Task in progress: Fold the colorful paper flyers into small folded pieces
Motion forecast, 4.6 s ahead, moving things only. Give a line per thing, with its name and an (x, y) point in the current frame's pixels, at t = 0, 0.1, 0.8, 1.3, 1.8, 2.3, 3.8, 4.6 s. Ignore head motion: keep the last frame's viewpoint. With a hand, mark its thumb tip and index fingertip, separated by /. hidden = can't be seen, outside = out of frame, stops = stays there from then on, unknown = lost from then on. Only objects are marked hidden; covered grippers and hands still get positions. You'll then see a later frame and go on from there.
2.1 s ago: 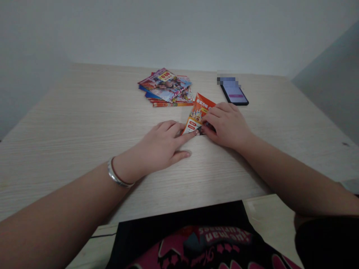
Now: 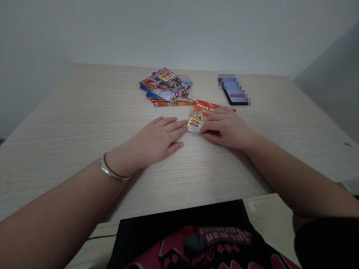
orange printed paper flyer: (206, 117) (207, 119) (201, 114) (200, 114) (199, 114) (200, 113) (201, 113) (197, 112)
left hand: (182, 144)/(187, 129) (182, 144)/(188, 128) (184, 153)/(191, 136) (186, 150)/(191, 131) (186, 149)/(191, 135) (184, 151)/(188, 137) (193, 154)/(196, 135) (195, 151)/(197, 132)
right hand: (202, 134)/(201, 135) (203, 138)/(200, 139) (199, 126)/(200, 129) (193, 125)/(199, 127) (193, 125)/(198, 127) (194, 125)/(200, 127) (203, 120)/(203, 113) (206, 115)/(207, 107)

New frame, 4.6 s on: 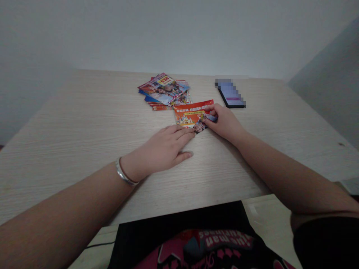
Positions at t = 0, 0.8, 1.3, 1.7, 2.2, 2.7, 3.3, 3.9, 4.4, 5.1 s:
right hand: (203, 120)/(204, 112) (204, 119)/(204, 119) (196, 129)/(204, 119) (207, 124)/(215, 120) (218, 111)/(220, 113) (206, 124)/(212, 123) (202, 130)/(201, 128) (197, 135)/(195, 133) (194, 134)/(192, 135) (210, 129)/(209, 129)

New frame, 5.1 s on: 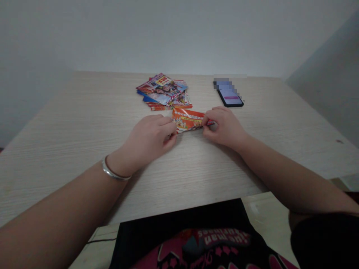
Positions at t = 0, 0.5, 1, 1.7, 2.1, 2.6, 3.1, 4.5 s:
orange printed paper flyer: (190, 120) (187, 119) (190, 123) (192, 125) (193, 125) (195, 122) (188, 122) (181, 127)
left hand: (175, 134)/(171, 141) (171, 133)/(167, 138) (174, 134)/(174, 136) (171, 139)/(171, 141) (171, 140)/(169, 142) (164, 131)/(168, 131) (173, 138)/(182, 134) (180, 144)/(188, 135)
right hand: (205, 128)/(204, 129) (216, 120)/(215, 121) (199, 128)/(192, 128) (202, 125)/(200, 129) (205, 125)/(205, 128) (209, 122)/(206, 124) (207, 127)/(199, 128) (207, 143)/(196, 123)

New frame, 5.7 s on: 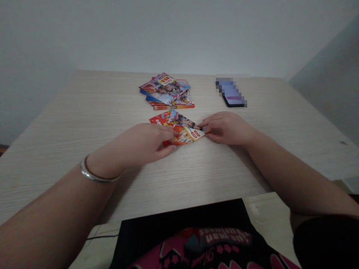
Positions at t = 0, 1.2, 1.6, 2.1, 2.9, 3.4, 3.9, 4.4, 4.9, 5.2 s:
orange printed paper flyer: (178, 128) (174, 127) (173, 127) (173, 128) (172, 129) (172, 129) stops
left hand: (174, 146)/(171, 146) (167, 128)/(165, 130) (165, 128)/(164, 129) (165, 130)/(163, 131) (164, 128)/(165, 128) (180, 151)/(185, 132) (180, 153)/(188, 135) (175, 145)/(186, 136) stops
right hand: (208, 136)/(206, 138) (190, 132)/(183, 130) (187, 136)/(180, 133) (188, 135)/(181, 132) (186, 136)/(185, 136) (195, 128)/(189, 125) (191, 123)/(196, 126) (196, 127)/(201, 128) (203, 126)/(202, 125) (197, 129)/(193, 131)

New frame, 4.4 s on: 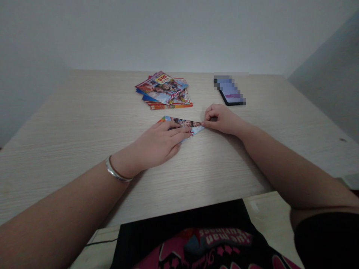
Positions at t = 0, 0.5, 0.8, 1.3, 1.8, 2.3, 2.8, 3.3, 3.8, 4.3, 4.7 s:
orange printed paper flyer: (176, 129) (177, 127) (175, 128) (173, 131) (173, 131) (173, 131) (172, 131) (174, 130) (179, 129) (184, 129) (183, 129)
left hand: (181, 143)/(192, 134) (182, 142)/(195, 134) (184, 143)/(195, 134) (188, 149)/(194, 134) (188, 149)/(191, 134) (187, 150)/(193, 132) (187, 150)/(193, 133) (181, 141)/(184, 118) (179, 145)/(184, 139) (180, 146)/(183, 149) (180, 141)/(171, 147)
right hand: (201, 125)/(206, 126) (209, 124)/(208, 123) (203, 126)/(198, 129) (199, 123)/(192, 125) (197, 122)/(193, 124) (200, 122)/(196, 122) (198, 122)/(193, 123) (200, 129)/(201, 130) (198, 136)/(193, 140) (200, 143)/(201, 144) (203, 140)/(205, 142)

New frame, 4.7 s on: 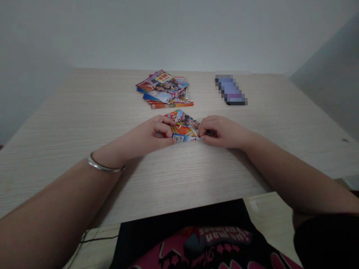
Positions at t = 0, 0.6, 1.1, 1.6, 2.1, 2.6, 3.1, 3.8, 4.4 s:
left hand: (178, 139)/(169, 145) (174, 129)/(169, 134) (174, 129)/(170, 131) (171, 131)/(168, 125) (179, 138)/(177, 132) (187, 144)/(192, 128) (189, 148)/(188, 125) (189, 148)/(190, 127) (190, 149)/(190, 128)
right hand: (201, 138)/(204, 140) (192, 131)/(186, 128) (188, 137)/(186, 135) (191, 131)/(189, 129) (195, 127)/(189, 127) (195, 126)/(190, 124) (197, 120)/(192, 120) (198, 120)/(193, 118) (199, 123)/(193, 120)

